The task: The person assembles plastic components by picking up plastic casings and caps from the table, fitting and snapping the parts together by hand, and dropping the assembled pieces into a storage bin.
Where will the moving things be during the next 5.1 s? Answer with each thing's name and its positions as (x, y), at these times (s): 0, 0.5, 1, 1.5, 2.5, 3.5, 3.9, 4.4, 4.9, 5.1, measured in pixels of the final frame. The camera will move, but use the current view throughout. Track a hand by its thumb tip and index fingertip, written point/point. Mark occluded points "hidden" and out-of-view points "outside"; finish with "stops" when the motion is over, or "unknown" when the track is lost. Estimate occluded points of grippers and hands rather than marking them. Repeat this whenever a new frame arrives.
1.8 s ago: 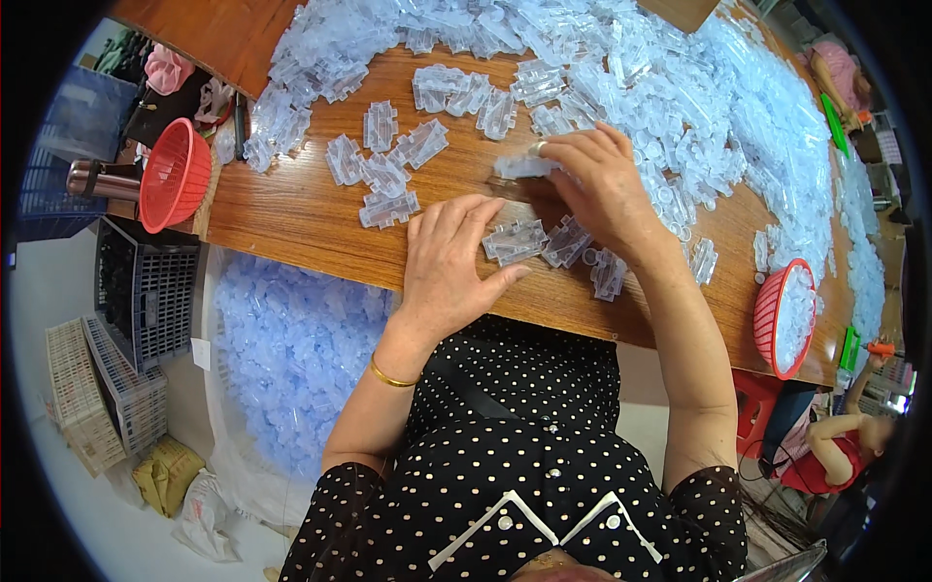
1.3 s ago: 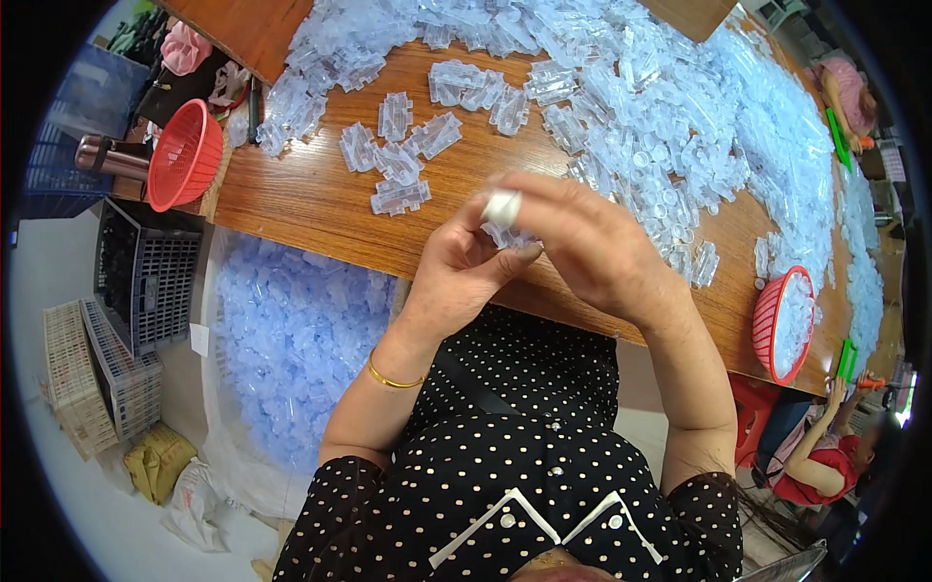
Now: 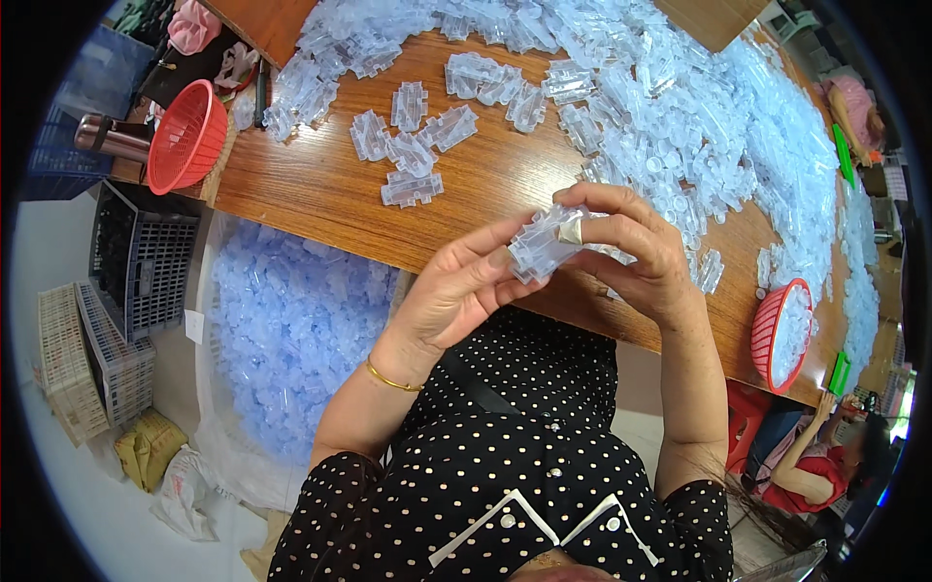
clear plastic casing half: (548, 239) (551, 248) (545, 266) (552, 268) (562, 282) (525, 267) (518, 219) stops
clear plastic casing half: (542, 250) (546, 253) (541, 270) (548, 272) (559, 284) (524, 272) (517, 222) stops
small round clear cap: hidden hidden hidden hidden hidden hidden (652, 164) (538, 207) hidden hidden
left hand: (494, 257)/(526, 211) (537, 284)/(545, 213) (537, 301)/(543, 221) (548, 303)/(553, 233) (554, 315)/(557, 232) (524, 294)/(531, 240) (517, 238)/(510, 202) (517, 237)/(512, 200) (514, 237)/(502, 211) (517, 233)/(507, 201)
right hand: (571, 256)/(569, 229) (553, 298)/(571, 245) (542, 311)/(568, 247) (551, 305)/(577, 253) (564, 328)/(579, 298) (535, 289)/(554, 252) (652, 169)/(653, 156) (557, 210)/(554, 194) (509, 211)/(519, 204) (515, 205)/(524, 190)

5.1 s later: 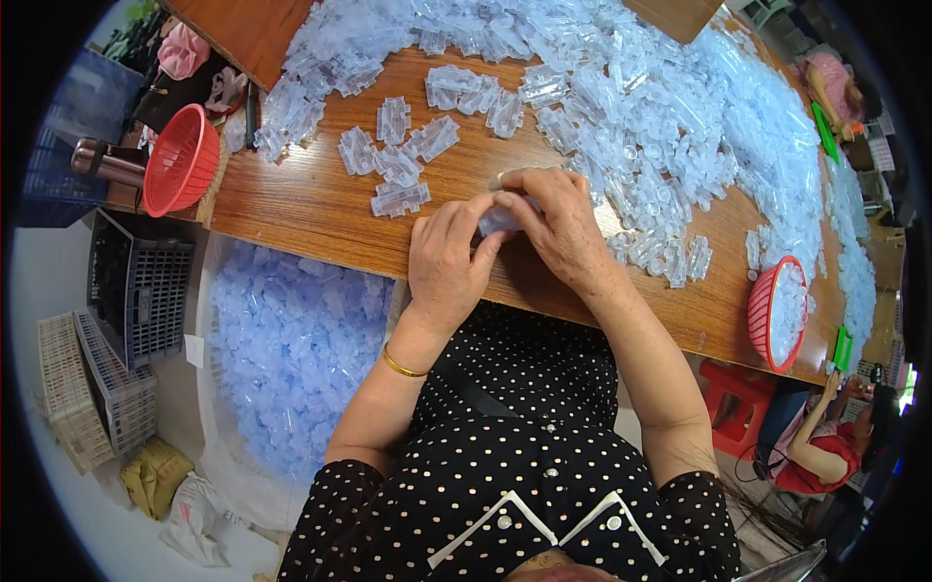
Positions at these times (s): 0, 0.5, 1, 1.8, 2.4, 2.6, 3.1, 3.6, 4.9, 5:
clear plastic casing half: (501, 220) (481, 231) (477, 222) hidden hidden hidden hidden hidden hidden hidden
clear plastic casing half: (501, 224) (481, 235) (477, 225) hidden hidden hidden hidden hidden hidden hidden
clear plastic casing half: hidden hidden hidden (559, 233) (541, 226) (543, 227) (535, 226) (529, 216) (509, 225) (509, 225)
clear plastic casing half: hidden hidden hidden hidden hidden hidden hidden hidden (634, 195) (589, 199)
left hand: (503, 237)/(491, 206) (478, 247)/(466, 209) (470, 240)/(463, 208) (474, 267)/(484, 245) (520, 256)/(527, 231) (528, 258)/(528, 211) (516, 238)/(518, 196) (527, 247)/(518, 215) (502, 248)/(494, 193) (501, 248)/(493, 191)
right hand: (499, 209)/(507, 194) (503, 243)/(489, 206) (494, 236)/(486, 200) (562, 269)/(568, 245) (634, 224)/(636, 203) (649, 215)/(651, 194) (560, 250)/(560, 228) (542, 244)/(536, 228) (645, 185)/(636, 164) (602, 196)/(593, 169)

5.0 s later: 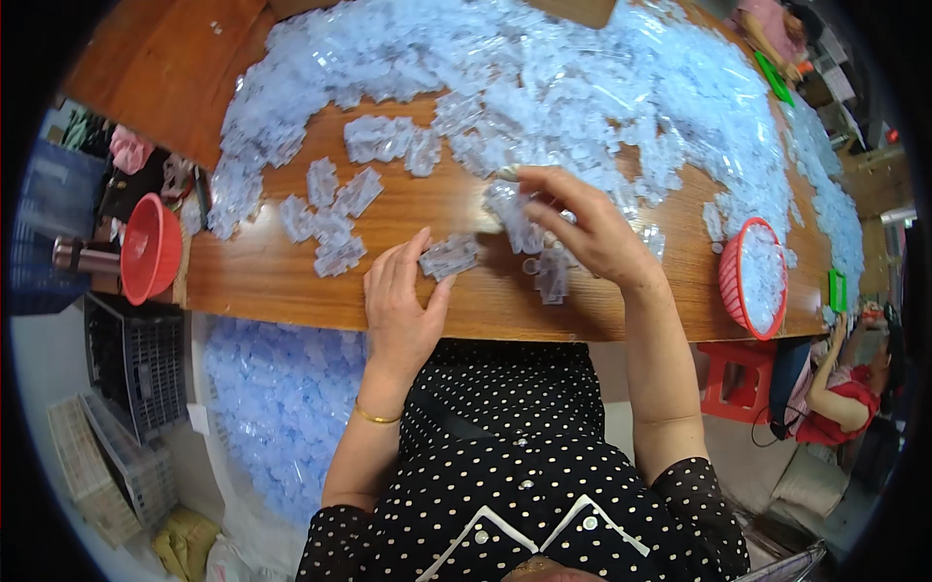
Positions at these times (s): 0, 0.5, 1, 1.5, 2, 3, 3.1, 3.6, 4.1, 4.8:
clear plastic casing half: (518, 215) (452, 257) (454, 248) (459, 238) (452, 247) (450, 246) (452, 248) (453, 244) (450, 238) (444, 251)
left hand: (447, 280)/(426, 228) (451, 286)/(414, 222) (449, 280)/(413, 219) (461, 282)/(413, 212) stops
right hand: (530, 209)/(517, 184) (474, 274)/(465, 234) (482, 266)/(472, 241) (498, 245)/(481, 234) (461, 277)/(464, 239) (459, 273)/(459, 241) (457, 274)/(458, 242) (460, 268)/(462, 241) (473, 249)/(476, 233) (465, 265)/(464, 257)

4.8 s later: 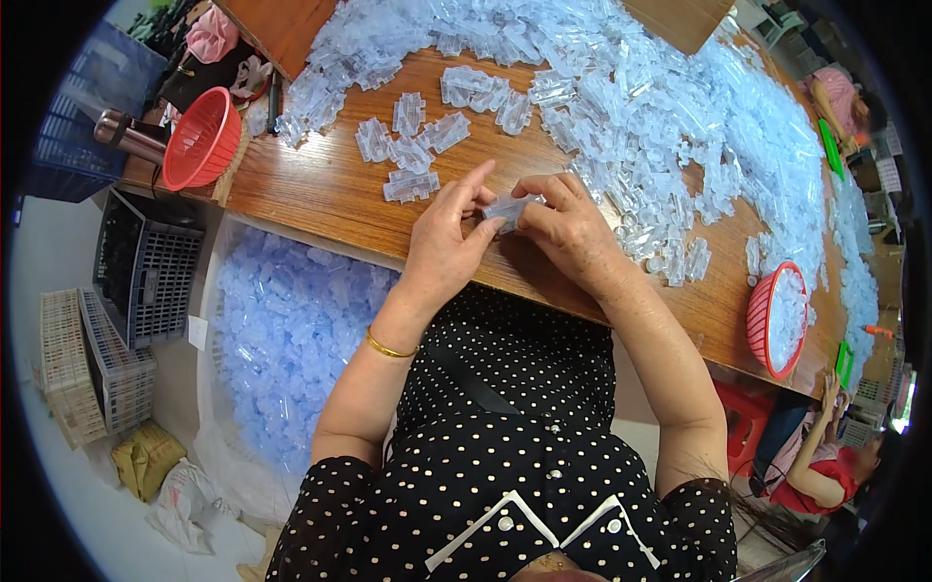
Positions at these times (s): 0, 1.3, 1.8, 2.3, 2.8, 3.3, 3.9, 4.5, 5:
clear plastic casing half: (608, 263) (608, 263) (608, 263) hidden hidden hidden hidden (570, 248) (555, 236)
small round clear cap: hidden (694, 216) (593, 205) (505, 216) hidden hidden hidden hidden hidden
left hand: (502, 227)/(491, 162) (492, 226)/(485, 202) (504, 233)/(502, 202) (500, 236)/(495, 204) (500, 217)/(495, 197) (502, 231)/(496, 203) (308, 311)/(286, 285) (551, 273)/(568, 225) (534, 261)/(537, 215)
right hand: (526, 229)/(528, 220) (697, 221)/(709, 216) (605, 217)/(610, 192) (508, 227)/(512, 207) (526, 228)/(520, 194) (529, 227)/(522, 193) (523, 281)/(518, 249) (573, 283)/(566, 260) (589, 233)/(580, 218)

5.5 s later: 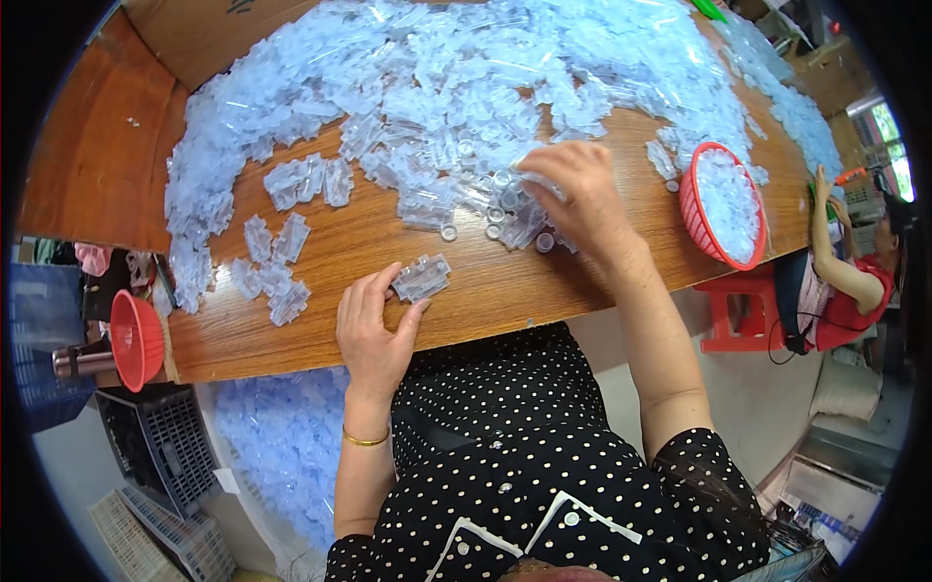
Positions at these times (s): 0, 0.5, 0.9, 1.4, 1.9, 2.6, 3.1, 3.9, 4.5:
clear plastic casing half: hidden (559, 152) (561, 152) (427, 252) (425, 253) (436, 262) (409, 272) stops
left hand: (423, 304)/(397, 267) (427, 301)/(401, 263) (425, 301)/(400, 264) (433, 300)/(402, 259) (431, 299)/(404, 260) (429, 299)/(399, 257) (412, 292)/(380, 255) (420, 294)/(367, 247) (422, 295)/(382, 249)
right hand: (523, 189)/(522, 175) (561, 168)/(564, 141) (567, 156)/(571, 127) (440, 255)/(447, 230) (432, 260)/(427, 209) (451, 275)/(449, 234) (433, 270)/(403, 260) (441, 269)/(420, 251) (441, 276)/(426, 256)

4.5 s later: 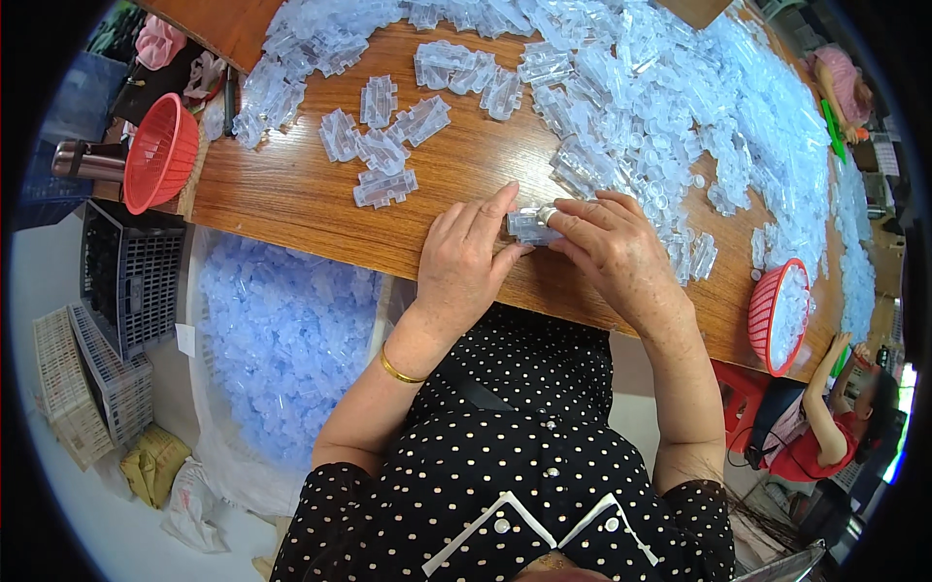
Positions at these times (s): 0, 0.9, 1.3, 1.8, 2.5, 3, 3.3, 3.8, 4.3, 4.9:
clear plastic casing half: (533, 228) (519, 251) (522, 284) (570, 326) (581, 318) (527, 259) (516, 226) (522, 235) (528, 244) (531, 242)
clear plastic casing half: (533, 223) (522, 248) (525, 281) (573, 324) (584, 315) (528, 256) (518, 223) (524, 232) (529, 241) (531, 239)
small round clear cap: hidden hidden hidden hidden hidden hidden (654, 262) (653, 256) (533, 244) hidden
left hand: (521, 250)/(515, 185) (510, 279)/(502, 240) (523, 322)/(522, 235) (564, 391)/(568, 259) (575, 379)/(582, 253) (530, 277)/(527, 222) (509, 245)/(513, 210) (516, 254)/(515, 220) (516, 261)/(516, 228) (517, 250)/(516, 214)
right hand: (559, 244)/(555, 216) (536, 263)/(540, 243) (529, 324)/(539, 273) (563, 367)/(588, 317) (576, 361)/(597, 312) (547, 291)/(561, 257) (658, 268)/(669, 257) (647, 267)/(663, 263) (531, 254)/(545, 243) (538, 278)/(552, 232)

